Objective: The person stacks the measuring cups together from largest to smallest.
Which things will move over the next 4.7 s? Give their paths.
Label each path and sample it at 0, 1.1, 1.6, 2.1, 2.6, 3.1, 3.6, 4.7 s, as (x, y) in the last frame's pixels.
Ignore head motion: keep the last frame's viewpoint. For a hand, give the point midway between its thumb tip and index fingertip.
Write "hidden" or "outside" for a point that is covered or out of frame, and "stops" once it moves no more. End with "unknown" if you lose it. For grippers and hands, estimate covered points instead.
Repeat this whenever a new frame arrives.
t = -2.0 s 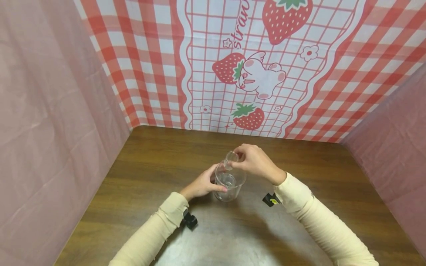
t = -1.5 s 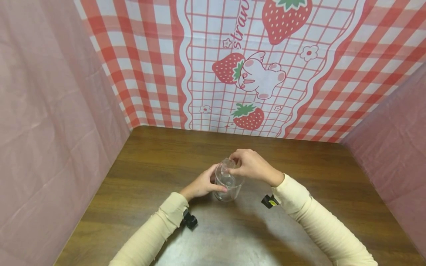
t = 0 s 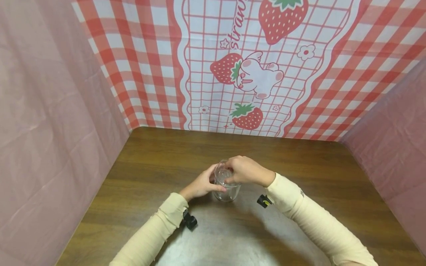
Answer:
right hand: (228, 176) (226, 178) (227, 177) (227, 177) (227, 177) (225, 172) (227, 170) (233, 163)

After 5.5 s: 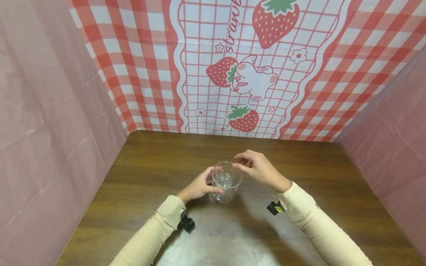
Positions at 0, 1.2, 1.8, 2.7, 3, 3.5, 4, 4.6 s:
right hand: (237, 163) (240, 175) (235, 181) stops

